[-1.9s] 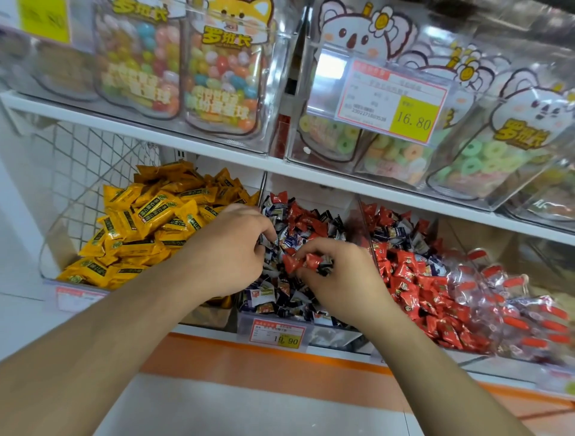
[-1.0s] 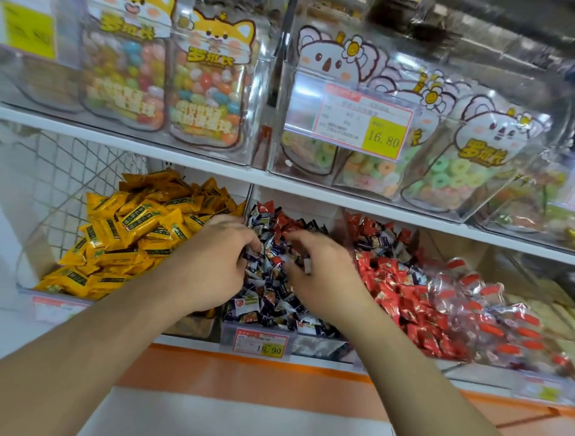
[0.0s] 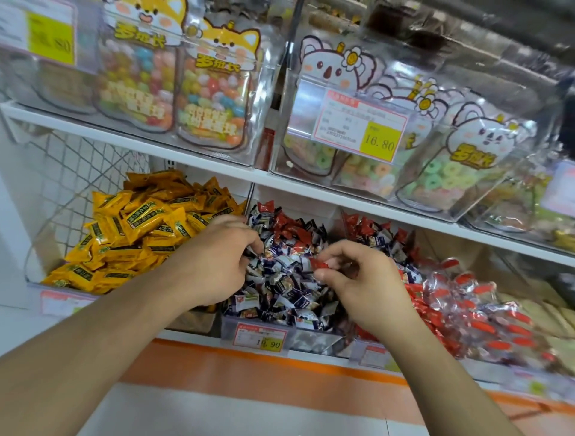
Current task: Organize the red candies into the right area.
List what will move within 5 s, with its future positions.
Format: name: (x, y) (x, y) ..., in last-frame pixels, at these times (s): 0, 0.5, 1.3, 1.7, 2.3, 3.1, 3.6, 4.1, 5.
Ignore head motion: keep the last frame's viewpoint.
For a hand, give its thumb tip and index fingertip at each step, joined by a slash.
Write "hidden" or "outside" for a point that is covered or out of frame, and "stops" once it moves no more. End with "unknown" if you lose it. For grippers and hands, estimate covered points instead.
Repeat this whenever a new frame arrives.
handful of red candies: (293, 231) (293, 231) (299, 235) (305, 240) (346, 253) hidden hidden hidden hidden
red wrapped candy: hidden hidden hidden hidden hidden hidden (305, 253) (356, 255) hidden
left hand: (244, 253)/(266, 244) (263, 256)/(276, 243) (310, 240)/(305, 230) (310, 243)/(314, 231) (355, 264)/(358, 244) (353, 264)/(356, 243) (307, 269)/(308, 243) (355, 261)/(358, 248) (314, 254)/(315, 235)
right hand: (317, 271)/(319, 264) (380, 287)/(389, 266) (389, 274)/(388, 263) (396, 273)/(392, 267) (388, 271)/(376, 246) (414, 268)/(405, 258) (398, 269)/(389, 260) (373, 276)/(373, 246) (397, 276)/(391, 257)

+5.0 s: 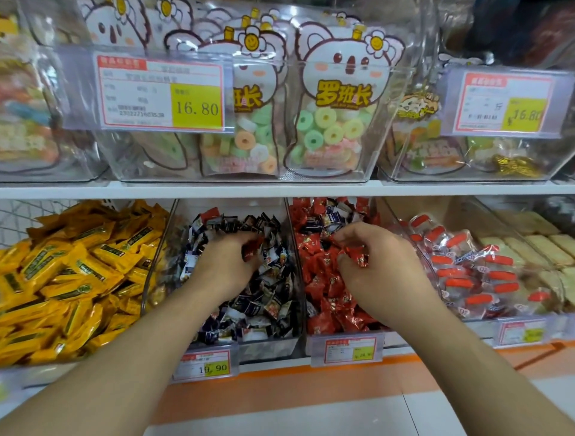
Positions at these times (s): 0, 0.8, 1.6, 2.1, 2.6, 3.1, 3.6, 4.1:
red wrapped candy: (251, 248) (271, 247) hidden hidden hidden hidden hidden hidden
red wrapped candy: hidden hidden (245, 253) (247, 256) (303, 252) hidden hidden hidden
red wrapped candy: hidden hidden hidden hidden hidden (208, 276) (209, 273) (211, 257)
left hand: (261, 252)/(260, 230) (263, 243)/(265, 239) (250, 253)/(252, 235) (249, 257)/(253, 254) (304, 264)/(295, 245) (195, 248)/(201, 229) (162, 254)/(180, 229) (157, 253)/(177, 234)
right hand: (343, 254)/(333, 235) (339, 260)/(329, 243) (350, 255)/(339, 238) (346, 254)/(337, 242) (311, 270)/(306, 250) (324, 256)/(316, 234) (220, 271)/(222, 264) (216, 260)/(221, 256)

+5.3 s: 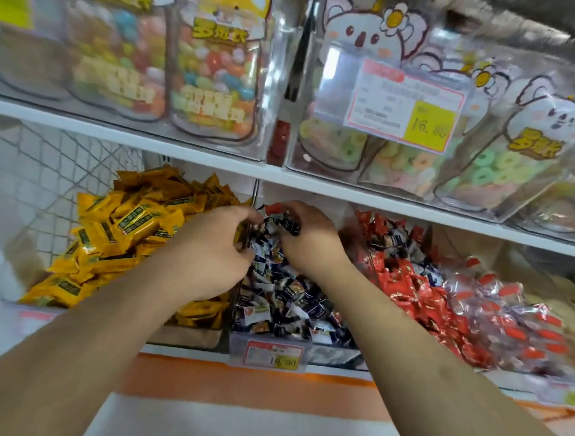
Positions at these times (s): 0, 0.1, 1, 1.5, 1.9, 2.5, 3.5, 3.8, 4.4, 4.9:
left hand: (257, 245)/(267, 210) (258, 245)/(267, 210) (318, 273)/(329, 242) (344, 309)/(348, 274) (317, 259)/(316, 247) (339, 326)/(347, 299) (309, 292)/(315, 278) (316, 252)/(324, 251) (279, 268)/(291, 232) (280, 266)/(283, 245)
right hand: (280, 229)/(281, 206) (271, 219)/(272, 200) (416, 281)/(418, 258) (419, 265)/(409, 260) (436, 267)/(422, 261) (414, 279)/(404, 261) (419, 283)/(407, 272) (420, 277)/(408, 267) (277, 310)/(272, 262) (288, 262)/(292, 242)

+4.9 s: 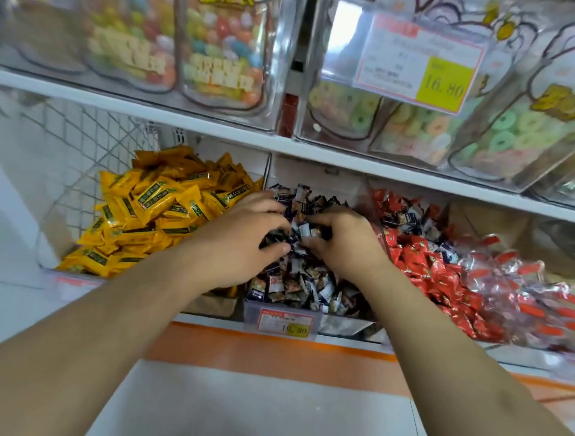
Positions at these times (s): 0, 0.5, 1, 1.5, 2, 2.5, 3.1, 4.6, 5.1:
left hand: (292, 240)/(294, 221) (289, 238)/(293, 228) (274, 225)/(292, 225) (272, 226)/(290, 227) (270, 228)/(290, 227) (270, 228)/(289, 227) (270, 228)/(290, 228) (278, 238)/(294, 232) (269, 242)/(288, 216)
right hand: (300, 238)/(304, 219) (305, 283)/(278, 258) (329, 267)/(295, 234) (312, 278)/(293, 239) (303, 273)/(278, 264) (309, 270)/(285, 264) (306, 277)/(282, 262) (415, 232)/(418, 225) (309, 257)/(296, 240)

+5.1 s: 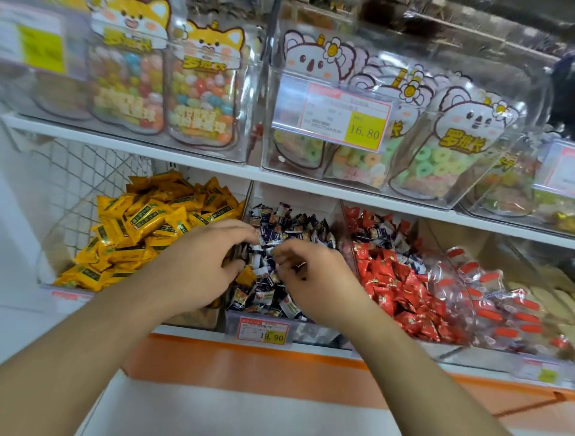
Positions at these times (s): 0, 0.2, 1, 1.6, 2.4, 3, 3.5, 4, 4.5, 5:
yellow wrapped candy: (246, 277) (246, 277) (281, 259) (184, 189) hidden hidden hidden hidden hidden hidden
left hand: (247, 257)/(264, 233) (246, 261)/(260, 228) (248, 253)/(260, 231) (188, 196)/(186, 172) (256, 278)/(261, 225) (253, 279)/(261, 232) (253, 277)/(261, 232) (253, 278)/(259, 233) (253, 278)/(261, 236) (253, 278)/(261, 240)
right hand: (284, 269)/(272, 254) (253, 273)/(243, 256) (296, 248)/(299, 230) (283, 237)/(277, 230) (270, 297)/(246, 265) (284, 286)/(261, 252) (258, 301)/(259, 254) (292, 269)/(268, 259) (307, 280)/(262, 241) (297, 302)/(263, 286)

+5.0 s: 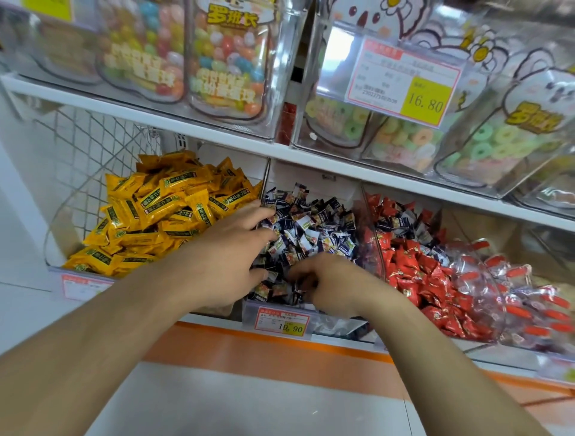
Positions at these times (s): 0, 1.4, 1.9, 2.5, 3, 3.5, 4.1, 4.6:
handful of black-and-white candies: hidden hidden hidden hidden hidden hidden (327, 284) (312, 222)
left hand: (272, 266)/(280, 226) (336, 295)/(350, 260) (326, 278)/(329, 259) (340, 282)/(347, 252) (328, 303)/(333, 277) (305, 228)/(314, 214) (326, 295)/(332, 276) (315, 229)/(316, 207)
right hand: (316, 292)/(281, 274) (370, 268)/(360, 248) (374, 269)/(367, 245) (377, 266)/(370, 244) (379, 265)/(368, 251) stops

